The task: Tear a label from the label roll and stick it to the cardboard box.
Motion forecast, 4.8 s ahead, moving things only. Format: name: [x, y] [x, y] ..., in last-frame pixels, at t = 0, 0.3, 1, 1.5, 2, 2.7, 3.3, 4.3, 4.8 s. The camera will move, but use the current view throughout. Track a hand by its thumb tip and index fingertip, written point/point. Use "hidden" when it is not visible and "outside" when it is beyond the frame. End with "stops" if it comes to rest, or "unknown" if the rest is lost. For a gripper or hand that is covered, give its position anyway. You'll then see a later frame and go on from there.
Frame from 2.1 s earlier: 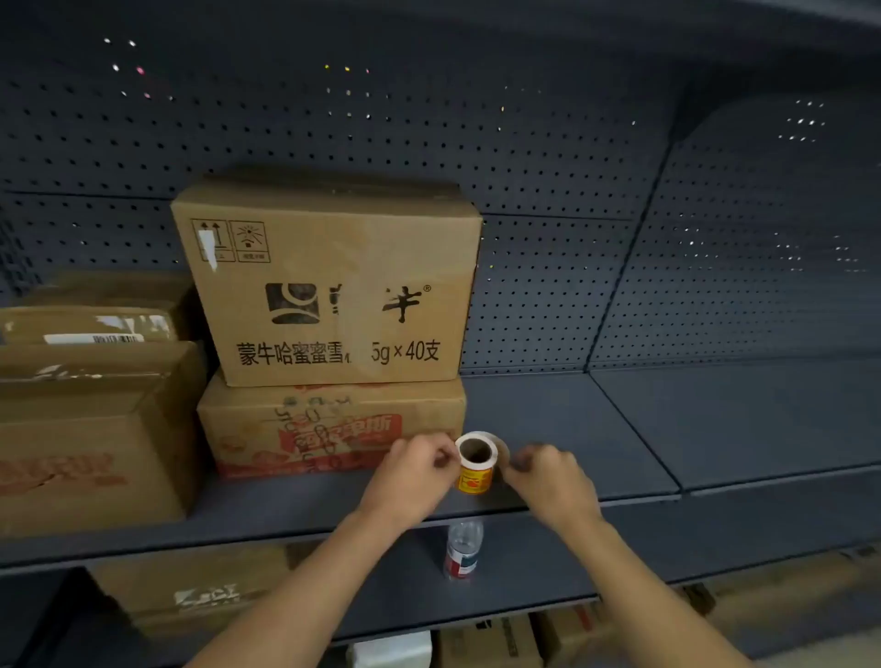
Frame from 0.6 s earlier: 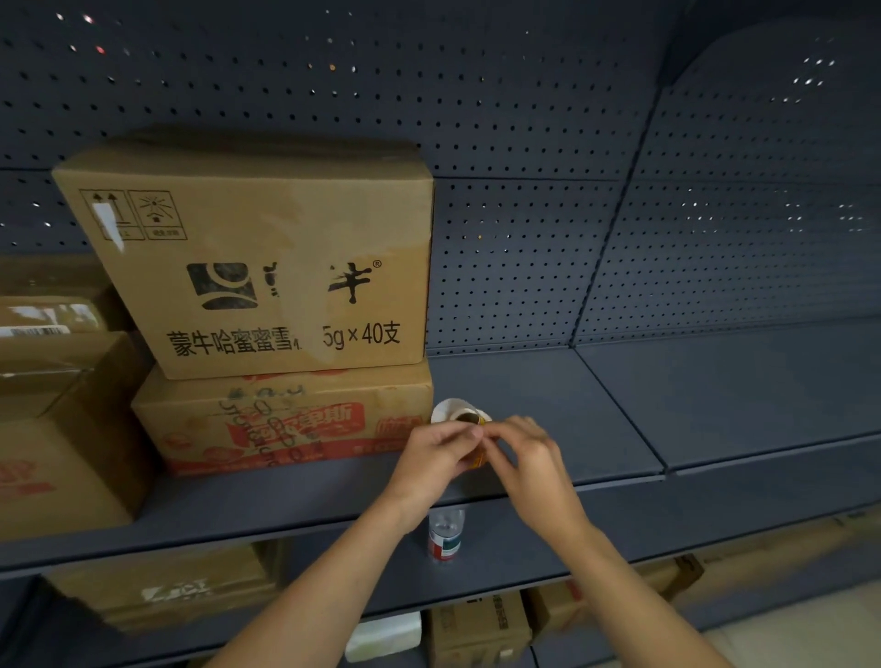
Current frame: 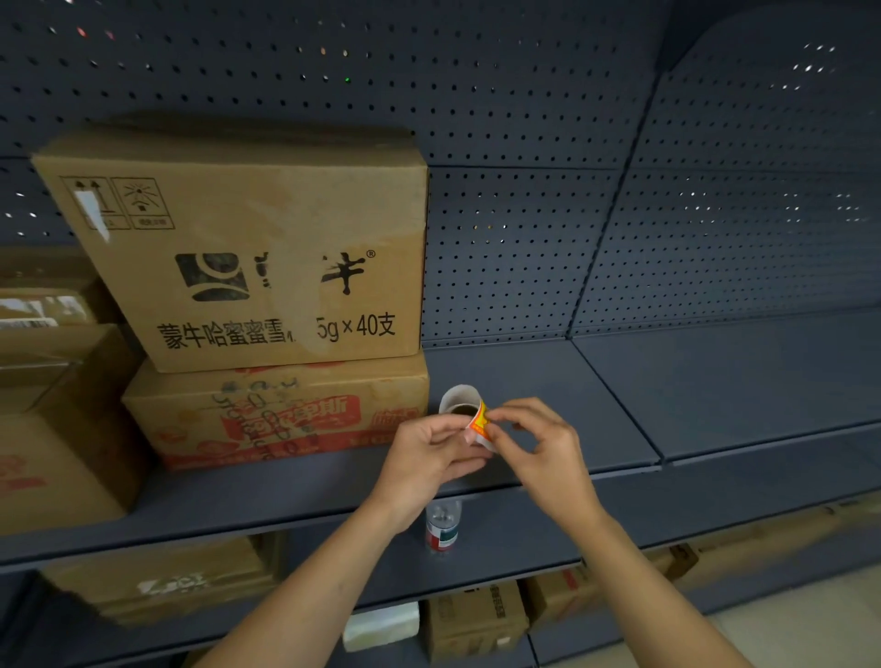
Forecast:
roll of yellow labels: [463, 420] [464, 424] [458, 429] [458, 437] [444, 433] stops
yellow fragile sticker: [478, 421] [456, 429] [450, 442] [463, 397] [398, 410] [320, 424] [330, 400] [347, 349] [333, 192]
left hand: [476, 434]/[488, 427] [456, 436]/[464, 433] [441, 453]/[449, 453] [421, 490]/[424, 494] [356, 442]/[369, 438] [335, 404]/[342, 403] [335, 404]/[350, 398] [328, 340]/[354, 318] [364, 198]/[340, 141]
right hand: [489, 429]/[483, 416] [467, 438]/[459, 423] [471, 428]/[465, 434] [505, 384]/[493, 386] [451, 391]/[442, 388] [380, 414]/[379, 400] [395, 393]/[382, 395] [410, 347]/[410, 340] [416, 221]/[414, 221]

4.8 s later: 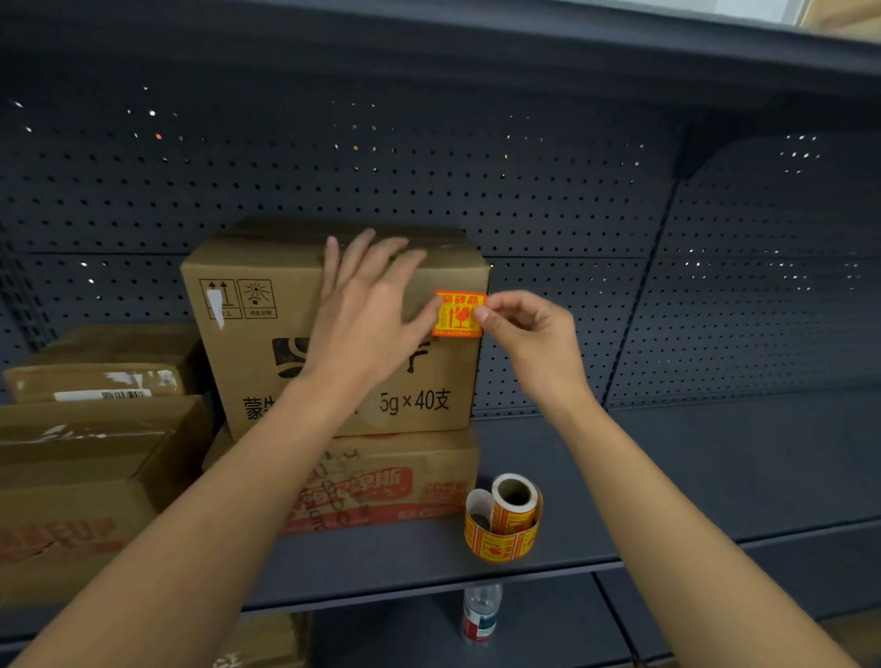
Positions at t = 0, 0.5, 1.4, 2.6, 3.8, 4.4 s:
cardboard box with black logo: [340, 331] [340, 331] [340, 331] [340, 331] [331, 344] [318, 352]
yellow fragile sticker: [458, 314] [460, 299] [460, 294] [441, 299] stops
left hand: [439, 295]/[419, 249] [448, 292]/[421, 259] [454, 307]/[421, 260] [454, 317]/[421, 264] [360, 352]/[263, 289] [357, 379]/[251, 299]
right hand: [480, 313]/[479, 313] [482, 299]/[481, 300] [485, 285]/[497, 265] [463, 312]/[481, 267] [440, 328]/[479, 281] [414, 335]/[455, 275]

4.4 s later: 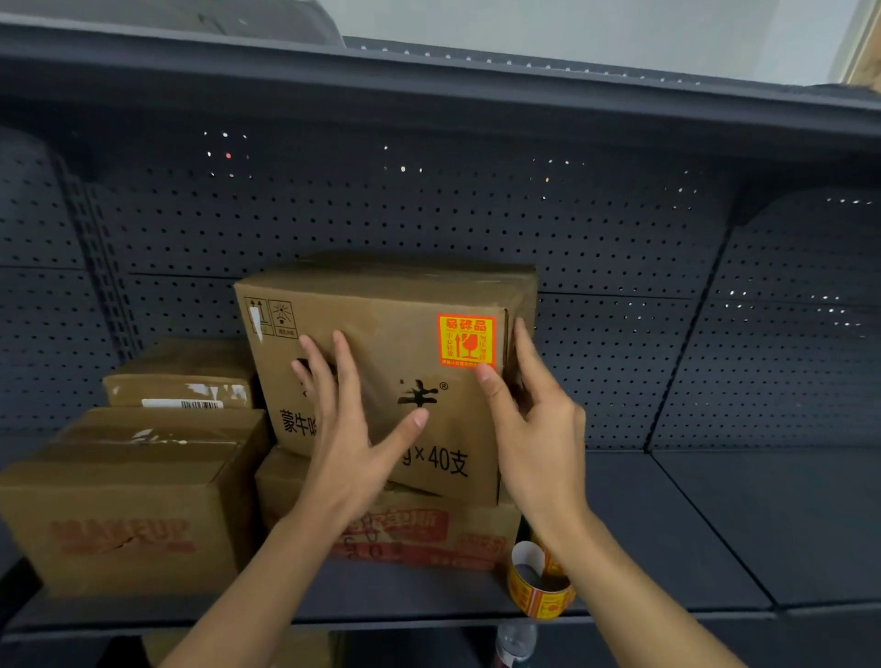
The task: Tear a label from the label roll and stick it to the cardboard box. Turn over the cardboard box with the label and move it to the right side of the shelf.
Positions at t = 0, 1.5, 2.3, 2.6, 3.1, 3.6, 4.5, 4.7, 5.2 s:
roll of yellow labels: [542, 578] [542, 578] [542, 578] [542, 578] [542, 578] [542, 578] [542, 578] [542, 578] [544, 559]
cardboard box with black logo: [385, 379] [436, 428] [410, 411] [422, 401] [429, 401] [442, 396] [420, 383] stops
left hand: [428, 407]/[334, 327] [307, 369]/[363, 390] [364, 421]/[285, 371] [310, 364]/[292, 326] [330, 402]/[284, 355] [358, 394]/[331, 345] [354, 402]/[307, 357] [358, 445]/[284, 394] [443, 533]/[436, 500]
right hand: [483, 369]/[521, 314] [501, 430]/[548, 409] [513, 367]/[513, 344] [465, 397]/[515, 359] [556, 356]/[590, 341] [555, 364]/[563, 336] [526, 421]/[552, 357] [547, 435]/[576, 387] [522, 573]/[523, 564]

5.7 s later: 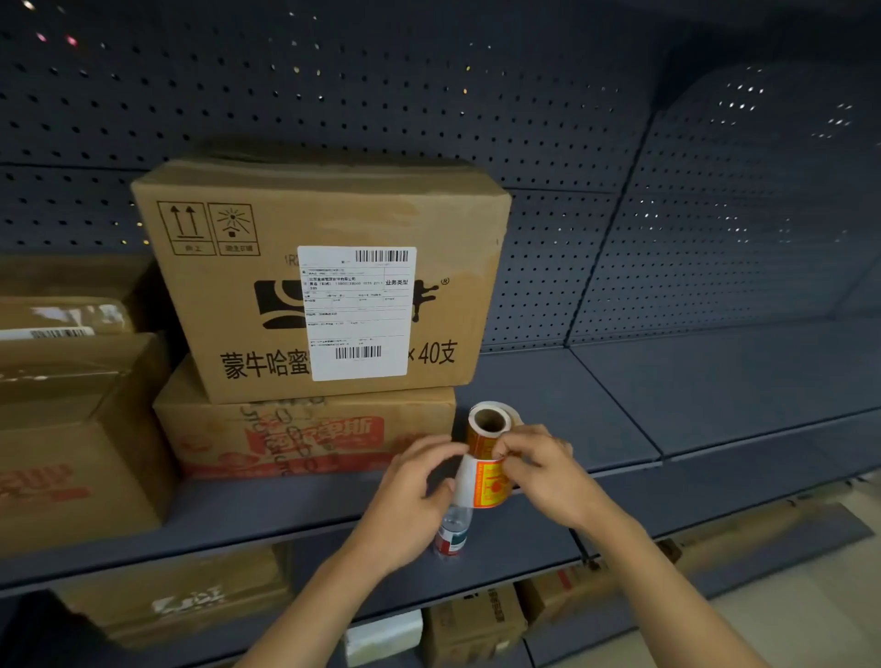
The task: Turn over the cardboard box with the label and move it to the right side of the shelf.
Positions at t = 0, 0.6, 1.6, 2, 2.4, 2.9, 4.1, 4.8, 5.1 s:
roll of yellow labels: [487, 438] [493, 423] [489, 415] [490, 436] stops
yellow fragile sticker: [490, 483] [483, 460] [475, 442] [502, 395] [466, 402] [464, 403] [480, 253] [471, 237] [471, 236]
left hand: [447, 479]/[475, 447] [459, 461]/[471, 465] [449, 456]/[463, 460] [445, 477]/[452, 472] [437, 393]/[452, 409] [437, 402]/[443, 402] [442, 235]/[407, 193] [450, 231]/[412, 192] [451, 228]/[415, 192]
right hand: [503, 460]/[495, 474] [494, 443]/[489, 435] [494, 432]/[481, 439] [528, 387]/[514, 384] [488, 401]/[477, 392] [473, 430]/[472, 398] [501, 252]/[498, 259] [497, 230]/[493, 239] [496, 229]/[492, 235]

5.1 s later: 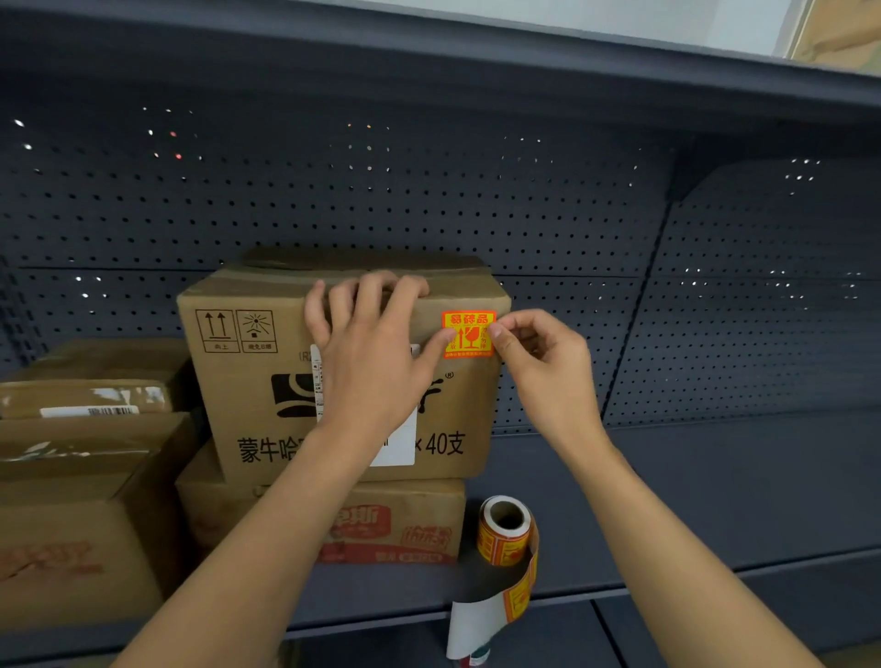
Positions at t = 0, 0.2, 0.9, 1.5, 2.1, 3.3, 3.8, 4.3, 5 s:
cardboard box with black logo: [346, 366] [346, 366] [346, 366] [346, 366] [346, 366] [346, 366] [354, 368] [381, 349] [632, 381]
yellow fragile sticker: [469, 333] [471, 336] [469, 336] [833, 387] stops
left hand: [451, 326]/[418, 293] [455, 315]/[420, 296] [458, 324]/[413, 294] [457, 347]/[412, 298] [452, 318]/[417, 299] [404, 332]/[393, 289] [257, 375]/[222, 348] [278, 382]/[253, 343] [550, 407]/[508, 376]
right hand: [495, 326]/[491, 331] [494, 329]/[492, 335] [483, 325]/[498, 291] [475, 356]/[501, 294] [475, 340]/[501, 302] [475, 354]/[514, 298] [471, 381]/[470, 350] [516, 369]/[503, 349] [801, 416]/[768, 397]

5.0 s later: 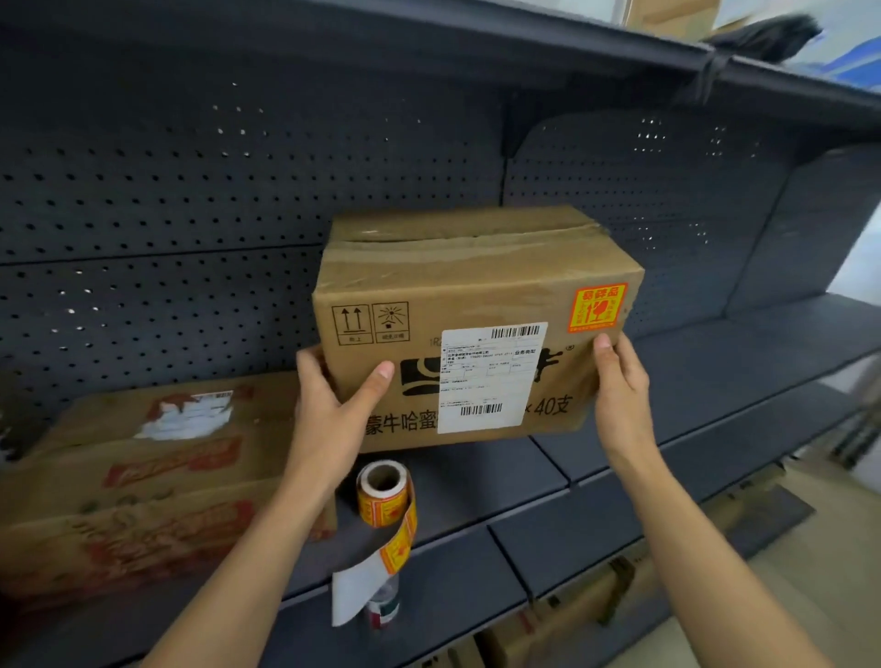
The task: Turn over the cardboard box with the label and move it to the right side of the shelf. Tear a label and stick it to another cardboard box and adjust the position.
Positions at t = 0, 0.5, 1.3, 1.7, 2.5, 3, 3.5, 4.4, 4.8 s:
cardboard box with black logo: [471, 331] [506, 368] [503, 353] [496, 368] [489, 366] stops
left hand: [388, 367]/[348, 343] [446, 388]/[412, 374] [454, 377]/[420, 361] [452, 393]/[420, 378] [444, 403]/[416, 380] [386, 413]/[391, 411] [383, 521]/[392, 520] [379, 565]/[388, 558] [374, 551]/[384, 556]
right hand: [599, 339]/[577, 327] [604, 356]/[587, 351] [592, 338]/[577, 339] [578, 352]/[564, 352] [561, 363]/[560, 360] [506, 377]/[504, 374] [419, 532]/[392, 533] [401, 537]/[394, 542] [389, 538]/[380, 538]

